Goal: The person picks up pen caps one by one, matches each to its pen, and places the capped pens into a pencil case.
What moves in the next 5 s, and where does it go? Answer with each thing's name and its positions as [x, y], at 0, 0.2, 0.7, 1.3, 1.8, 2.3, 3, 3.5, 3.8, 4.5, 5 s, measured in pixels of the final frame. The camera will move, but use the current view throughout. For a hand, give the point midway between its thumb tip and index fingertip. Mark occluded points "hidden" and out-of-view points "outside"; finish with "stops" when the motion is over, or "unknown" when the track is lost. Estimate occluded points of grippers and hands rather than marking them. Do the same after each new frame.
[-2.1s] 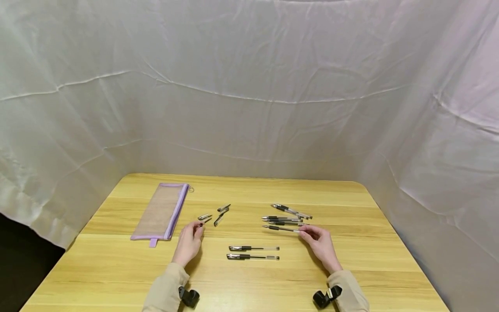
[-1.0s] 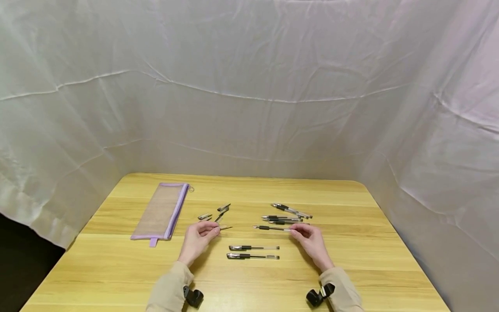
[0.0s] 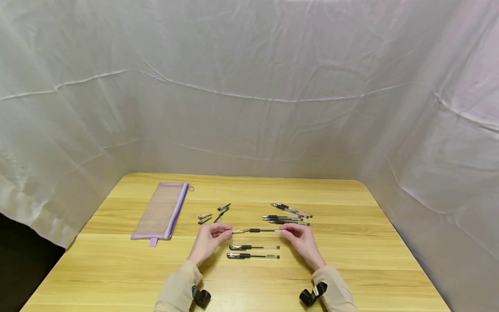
black gel pen: [265, 231] [264, 231] [262, 231] [259, 233] [259, 236] [258, 236] [258, 236] [257, 236] stops
right hand: [281, 230] [280, 230] [279, 230] [277, 232] [277, 235] [277, 237] [277, 236] [276, 237] [276, 240] [275, 241] [287, 232]

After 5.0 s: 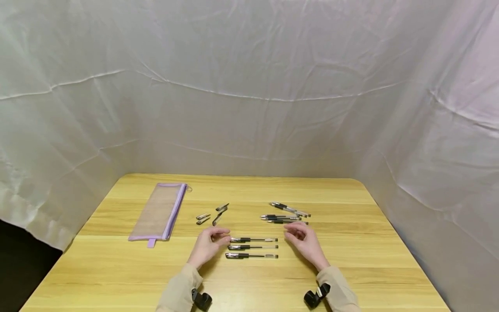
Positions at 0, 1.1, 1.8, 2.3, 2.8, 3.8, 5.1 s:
left hand: [232, 237] [225, 235] [225, 235] [224, 236] [223, 233] [219, 220] [220, 221]
right hand: [286, 231] [306, 224] [306, 227] [306, 223] [306, 221] [300, 221] [296, 221]

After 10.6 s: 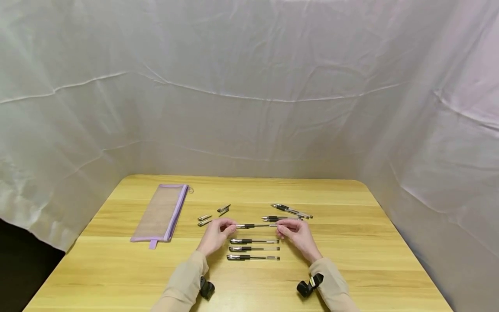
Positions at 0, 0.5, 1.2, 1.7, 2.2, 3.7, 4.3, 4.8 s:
left hand: [238, 226] [236, 229] [236, 232] [235, 231] [227, 228] [227, 230] [222, 227] [204, 219]
right hand: [278, 225] [275, 231] [275, 234] [281, 230] [299, 220] [296, 226] [299, 224] [298, 221]

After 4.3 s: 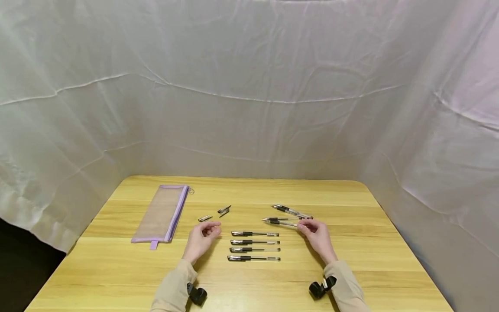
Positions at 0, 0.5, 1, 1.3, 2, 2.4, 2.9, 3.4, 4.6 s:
black gel pen: [284, 224] [282, 219] [281, 219] [281, 218] [281, 219] [281, 219] [279, 219] [275, 219] [267, 223]
clear pen cap with black clip: [205, 224] [205, 224] [205, 224] [206, 224] [206, 225] [206, 224] [209, 221] [220, 219] [239, 221]
left hand: [222, 227] [204, 220] [205, 223] [207, 223] [207, 224] [207, 225] [211, 221] [222, 217] [237, 221]
right hand: [299, 225] [299, 221] [297, 222] [296, 222] [296, 223] [296, 222] [295, 222] [290, 222] [284, 225]

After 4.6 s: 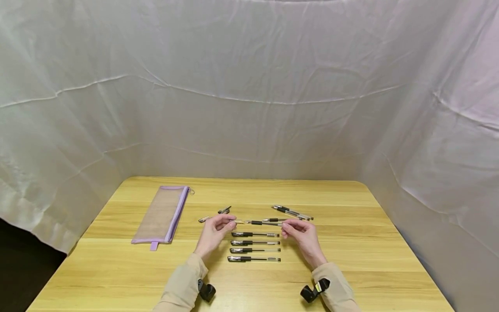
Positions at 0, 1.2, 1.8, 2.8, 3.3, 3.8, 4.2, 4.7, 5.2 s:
black gel pen: [267, 224] [263, 225] [262, 227] [260, 227] stops

